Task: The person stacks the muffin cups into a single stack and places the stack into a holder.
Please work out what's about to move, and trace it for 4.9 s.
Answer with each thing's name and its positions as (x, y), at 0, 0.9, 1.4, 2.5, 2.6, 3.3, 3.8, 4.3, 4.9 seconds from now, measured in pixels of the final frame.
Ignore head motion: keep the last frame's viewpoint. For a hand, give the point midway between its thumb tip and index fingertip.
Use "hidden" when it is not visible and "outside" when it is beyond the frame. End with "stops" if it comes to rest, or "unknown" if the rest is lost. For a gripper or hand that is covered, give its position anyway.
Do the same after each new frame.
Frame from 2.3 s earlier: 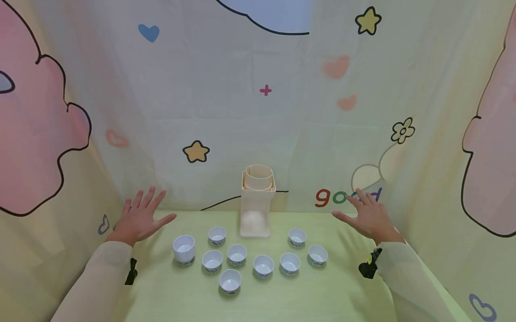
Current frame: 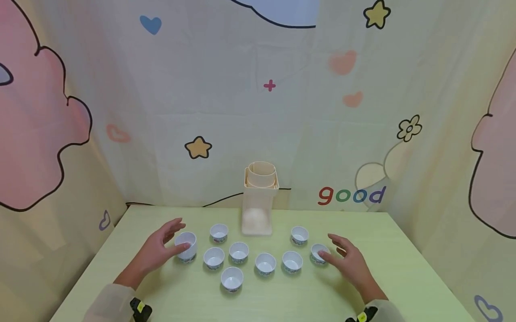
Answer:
white patterned muffin cup: (319, 254) (320, 254) (320, 255) (309, 248) (305, 247) (288, 245) (268, 245) (250, 246) (230, 243)
right hand: (321, 237) (318, 244) (320, 246) (307, 239) (304, 239) (287, 237) (270, 237) (253, 238) (236, 234)

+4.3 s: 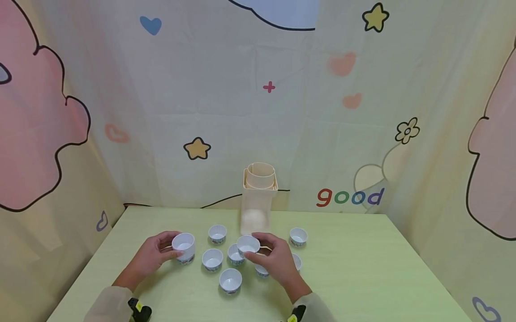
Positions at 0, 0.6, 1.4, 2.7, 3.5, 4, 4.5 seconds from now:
white patterned muffin cup: (248, 247) (229, 244) (205, 236) (185, 238) (183, 240) stops
right hand: (252, 239) (234, 235) (212, 228) (193, 230) (192, 233) (193, 235) (195, 236)

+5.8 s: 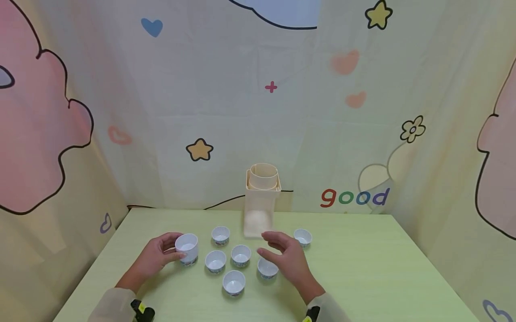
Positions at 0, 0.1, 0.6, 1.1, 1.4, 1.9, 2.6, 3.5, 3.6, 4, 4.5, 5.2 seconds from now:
white patterned muffin cup: (295, 265) (295, 265) (295, 265) (295, 265) (295, 265) (295, 265) (295, 263) (283, 256) (281, 255) (271, 252) (249, 248) (216, 241)
right hand: (263, 237) (268, 238) (288, 245) (295, 253) (295, 255) (296, 256) (294, 254) (283, 249) (282, 248) (272, 245) (253, 241) (222, 233)

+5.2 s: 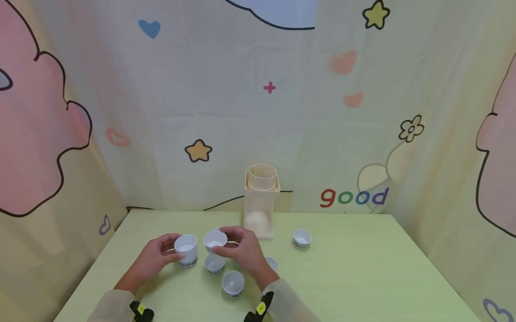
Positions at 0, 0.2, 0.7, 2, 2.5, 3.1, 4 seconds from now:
white patterned muffin cup: (215, 241) (208, 240) (193, 240) (185, 242) stops
right hand: (221, 234) (215, 232) (201, 231) (194, 234) (194, 236) (196, 238) (227, 230)

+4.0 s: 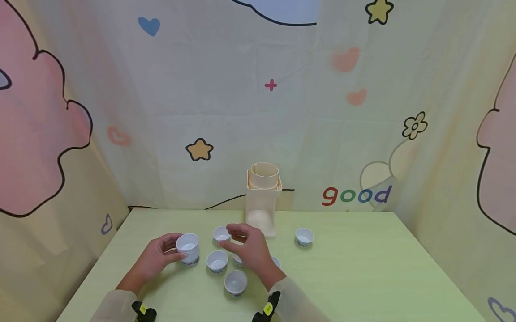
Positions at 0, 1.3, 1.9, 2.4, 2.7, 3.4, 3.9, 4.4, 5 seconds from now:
white patterned muffin cup: (304, 238) (304, 238) (304, 238) (305, 237) (305, 236) (303, 239) (297, 240) (286, 241) (272, 242)
right hand: (229, 229) (304, 222) (306, 226) (303, 228) (304, 229) (302, 231) (295, 232) (284, 233) (271, 234)

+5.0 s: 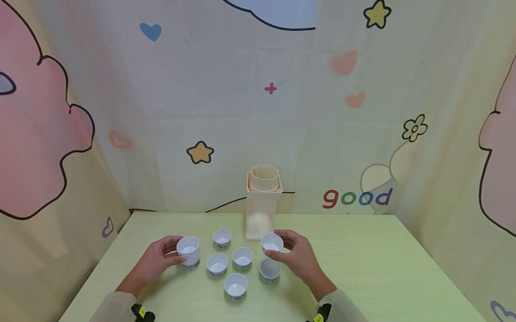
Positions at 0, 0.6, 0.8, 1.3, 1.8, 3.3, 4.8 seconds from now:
white patterned muffin cup: (272, 244) (253, 245) (246, 245) (227, 244) (214, 241) (187, 242) (188, 247)
right hand: (271, 236) (254, 236) (248, 237) (231, 236) (219, 233) (195, 234) (210, 235)

